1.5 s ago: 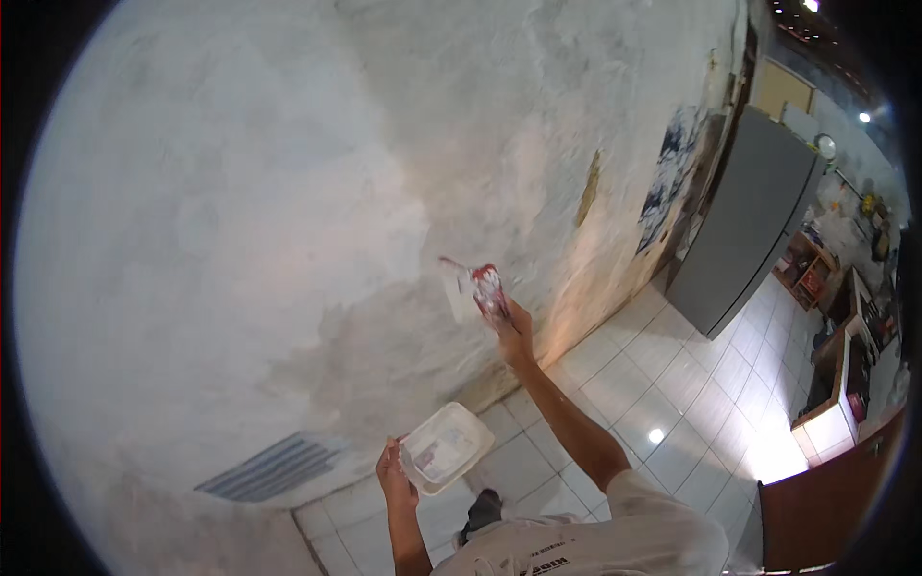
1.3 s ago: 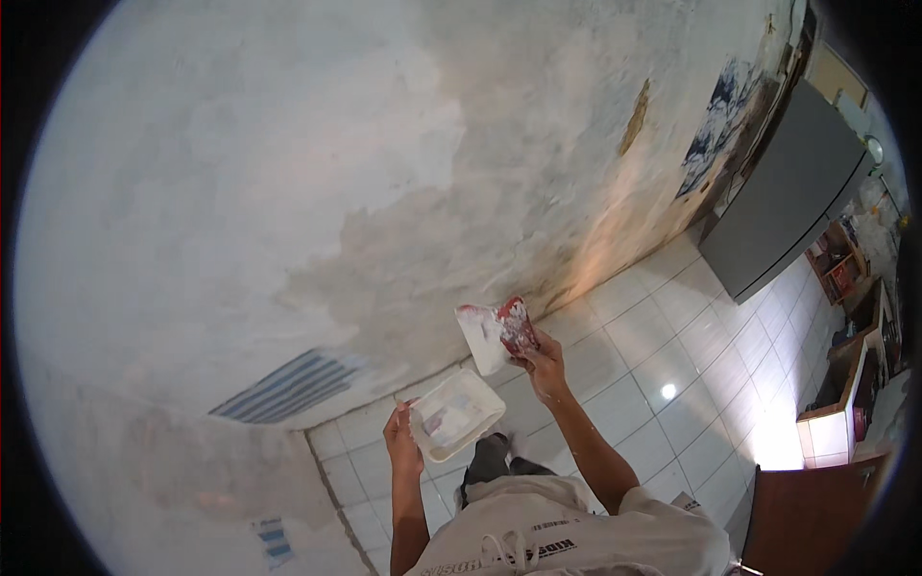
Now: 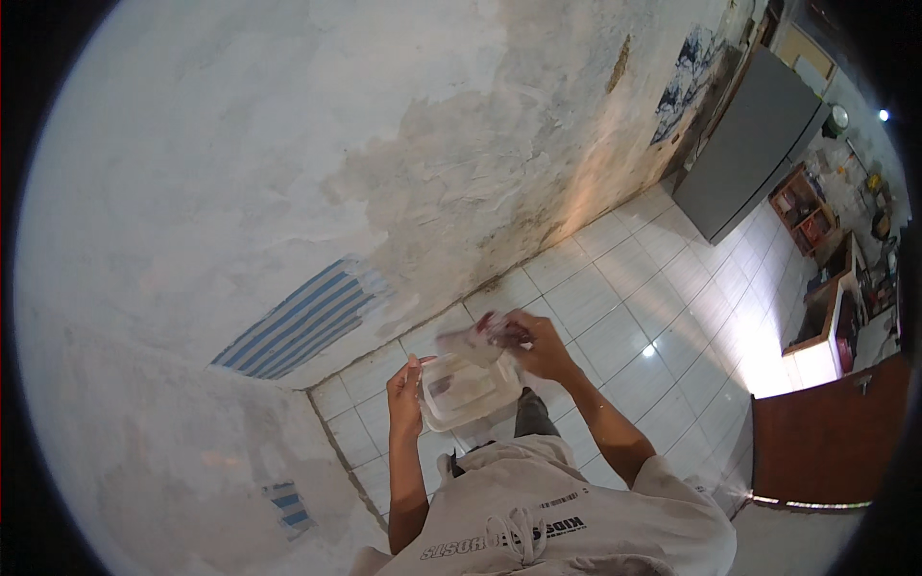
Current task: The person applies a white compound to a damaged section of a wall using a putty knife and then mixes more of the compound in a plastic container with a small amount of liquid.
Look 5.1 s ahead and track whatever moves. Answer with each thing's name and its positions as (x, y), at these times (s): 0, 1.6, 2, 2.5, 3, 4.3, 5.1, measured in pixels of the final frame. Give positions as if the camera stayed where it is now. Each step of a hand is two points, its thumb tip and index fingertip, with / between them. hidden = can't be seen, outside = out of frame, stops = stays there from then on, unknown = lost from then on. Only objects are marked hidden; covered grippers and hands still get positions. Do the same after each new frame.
red-handled putty knife: (483, 337) (482, 204) (475, 201) (458, 206) (453, 224) (480, 197) (468, 227)
white rectangular plastic container: (468, 387) (378, 317) (380, 315) (386, 313) (382, 318) (389, 319) (394, 316)
left hand: (414, 358)/(434, 361) (345, 266)/(359, 283) (349, 264)/(362, 282) (357, 263)/(367, 279) (350, 267)/(362, 283) (359, 266)/(368, 283) (365, 261)/(378, 278)
right hand: (506, 339)/(498, 325) (475, 218)/(492, 201) (464, 222)/(481, 204) (444, 231)/(462, 211) (443, 242)/(460, 223) (466, 216)/(485, 199) (458, 236)/(472, 226)

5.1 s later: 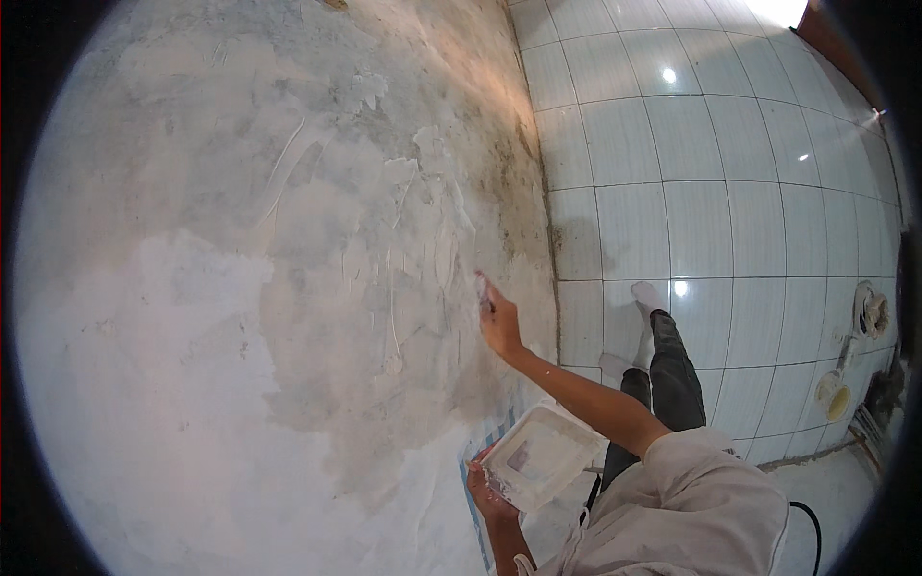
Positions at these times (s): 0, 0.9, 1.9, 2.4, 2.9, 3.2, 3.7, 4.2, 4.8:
red-handled putty knife: (481, 289) (439, 276) (418, 230) (487, 230) (417, 231) (405, 257) (477, 240) (427, 230) (480, 253)
white rectangular plastic container: (539, 458) (524, 461) (525, 460) (525, 456) (524, 461) (523, 463) (527, 463) (518, 466) (523, 458)
left hand: (465, 463)/(489, 447) (452, 470)/(475, 453) (456, 468)/(481, 452) (452, 463)/(478, 448) (453, 468)/(478, 452) (451, 471)/(475, 454) (458, 475)/(478, 457) (451, 476)/(472, 459) (455, 467)/(477, 450)
right hand: (487, 309)/(482, 281) (446, 302)/(442, 267) (420, 259)/(421, 223) (485, 243)/(490, 223) (417, 257)/(417, 233) (415, 282)/(410, 247) (476, 251)/(480, 230) (423, 251)/(427, 235) (484, 266)/(485, 243)

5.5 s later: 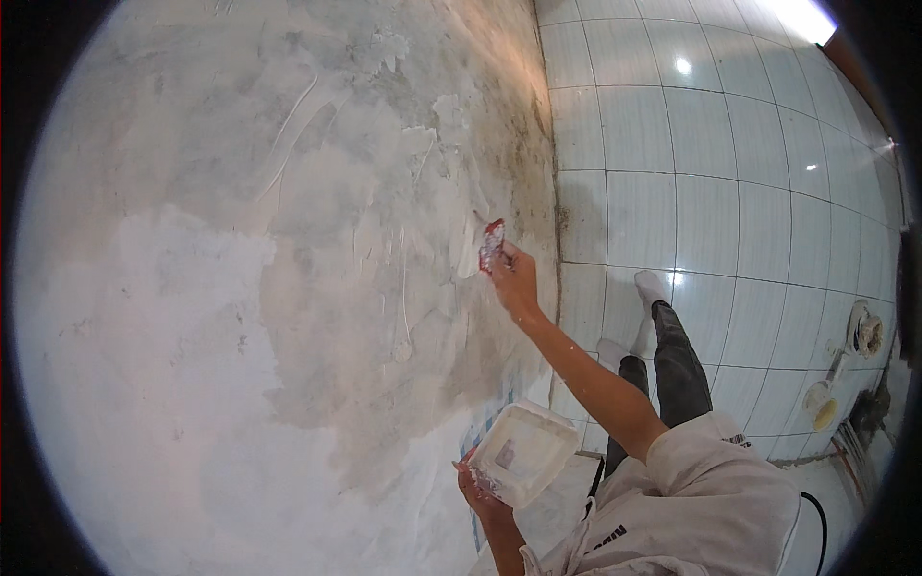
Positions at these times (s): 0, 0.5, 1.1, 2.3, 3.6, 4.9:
red-handled putty knife: (486, 243) (451, 232) (508, 234) (477, 229) (484, 271) (471, 309)
white rectangular plastic container: (523, 454) (522, 456) (523, 453) (529, 449) (565, 434) (532, 462)
left hand: (455, 465)/(476, 448) (455, 468)/(478, 450) (456, 463)/(478, 445) (463, 465)/(481, 444) (510, 449)/(526, 433) (476, 471)/(496, 457)
right hand: (486, 257)/(482, 253) (450, 256)/(451, 229) (511, 245)/(506, 238) (483, 243)/(479, 220) (508, 280)/(491, 271) (489, 321)/(478, 302)

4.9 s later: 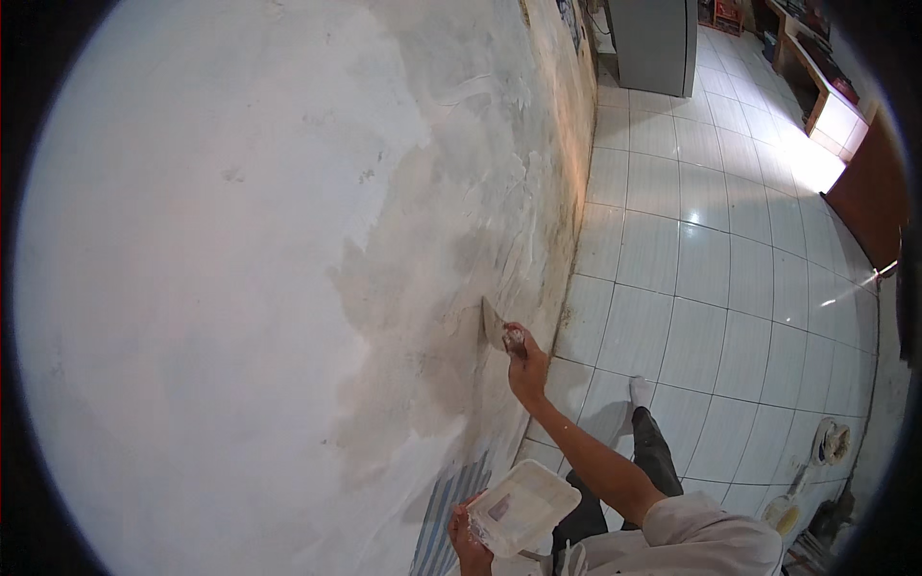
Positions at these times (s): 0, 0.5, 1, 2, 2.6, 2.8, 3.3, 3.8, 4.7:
red-handled putty knife: (503, 331) (522, 321) (496, 276) (524, 308) (492, 344) (495, 341) (548, 310) (539, 270) (512, 268)
white rectangular plastic container: (521, 508) (505, 515) (493, 516) (496, 513) (496, 522) (500, 521) (478, 524) (490, 492) (506, 469)
left hand: (454, 508)/(479, 499) (431, 516)/(458, 504) (416, 519)/(441, 505) (411, 523)/(438, 506) (416, 530)/(442, 514) (419, 524)/(446, 507) (399, 530)/(426, 511) (403, 502)/(435, 483) (418, 483)/(446, 464)
right hand: (515, 348)/(513, 325) (524, 326)/(527, 313) (499, 280)/(495, 262) (530, 317)/(528, 297) (498, 343)/(496, 335) (496, 348)/(499, 326) (544, 316)/(543, 299) (536, 275)/(530, 271) (509, 267)/(512, 261)

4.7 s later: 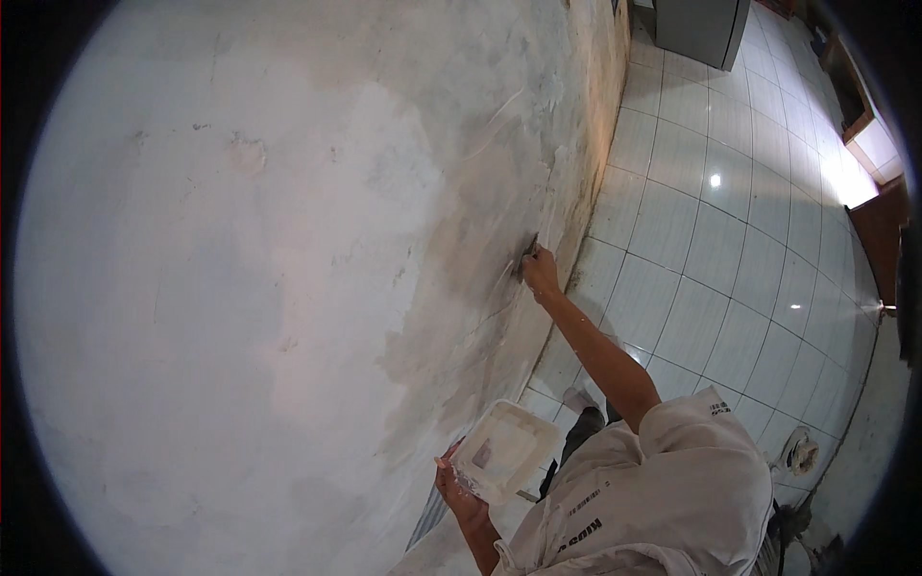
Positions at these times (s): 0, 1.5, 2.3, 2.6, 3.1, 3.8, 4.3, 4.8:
red-handled putty knife: (526, 258) (565, 250) (550, 267) (536, 263) (539, 279) (529, 274) (523, 308) (556, 253)
white rectangular plastic container: (504, 452) (514, 451) (516, 455) (515, 462) (512, 466) (513, 468) (512, 470) (507, 472)
left hand: (438, 462)/(459, 444) (450, 446)/(471, 435) (455, 450)/(477, 439) (453, 459)/(477, 447) (452, 463)/(473, 451) (459, 459)/(474, 450) (461, 458)/(478, 449) (455, 462)/(470, 454)
right hand: (523, 259)/(527, 250) (569, 264)/(565, 253) (556, 285)/(551, 263) (546, 287)/(538, 264) (549, 299)/(540, 278) (540, 295)/(532, 275) (538, 322)/(529, 307) (559, 271)/(556, 249)

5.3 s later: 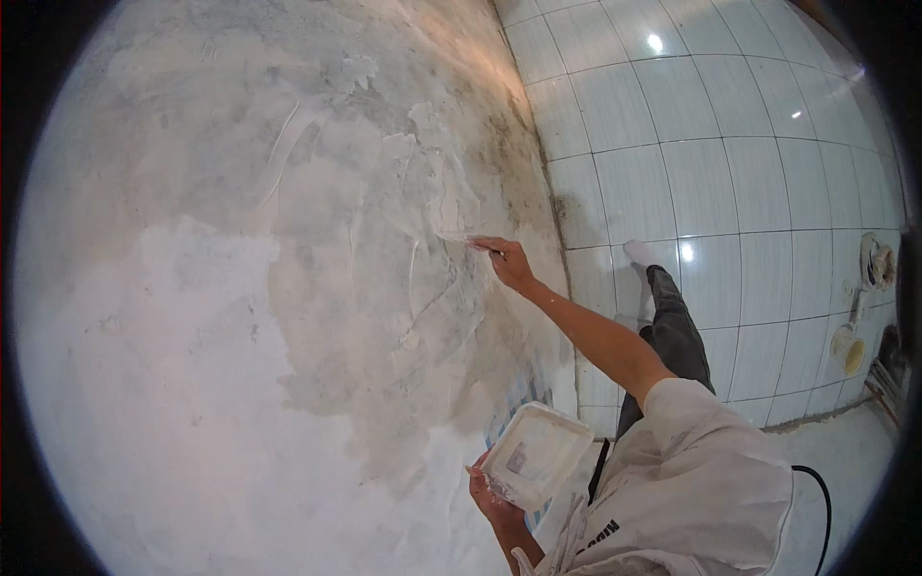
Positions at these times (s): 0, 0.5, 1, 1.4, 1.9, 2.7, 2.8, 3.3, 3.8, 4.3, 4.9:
red-handled putty knife: (470, 242) (489, 297) (477, 174) (464, 198) (473, 235) (488, 290) (500, 278) (461, 225) (423, 232) (454, 180) (469, 225)
white rectangular plastic container: (536, 456) (538, 461) (540, 451) (540, 436) (541, 425) (543, 445) (543, 448) (539, 450) (535, 448) (531, 434) (527, 417)
left hand: (469, 470)/(493, 451) (469, 476)/(495, 456) (473, 468)/(496, 448) (471, 447)/(496, 430) (469, 438)/(497, 419) (475, 462)/(499, 440) (475, 464)/(497, 443) (475, 468)/(495, 448) (472, 468)/(493, 449) unknown
right hand: (493, 254)/(472, 240) (514, 304)/(491, 295) (494, 187)/(476, 170) (489, 206)/(467, 193) (498, 242)/(478, 232) (510, 303)/(490, 287) (506, 289)/(493, 269) (466, 240)/(467, 215) (428, 252)/(426, 222) (462, 193)/(456, 171) (475, 237)/(462, 213)

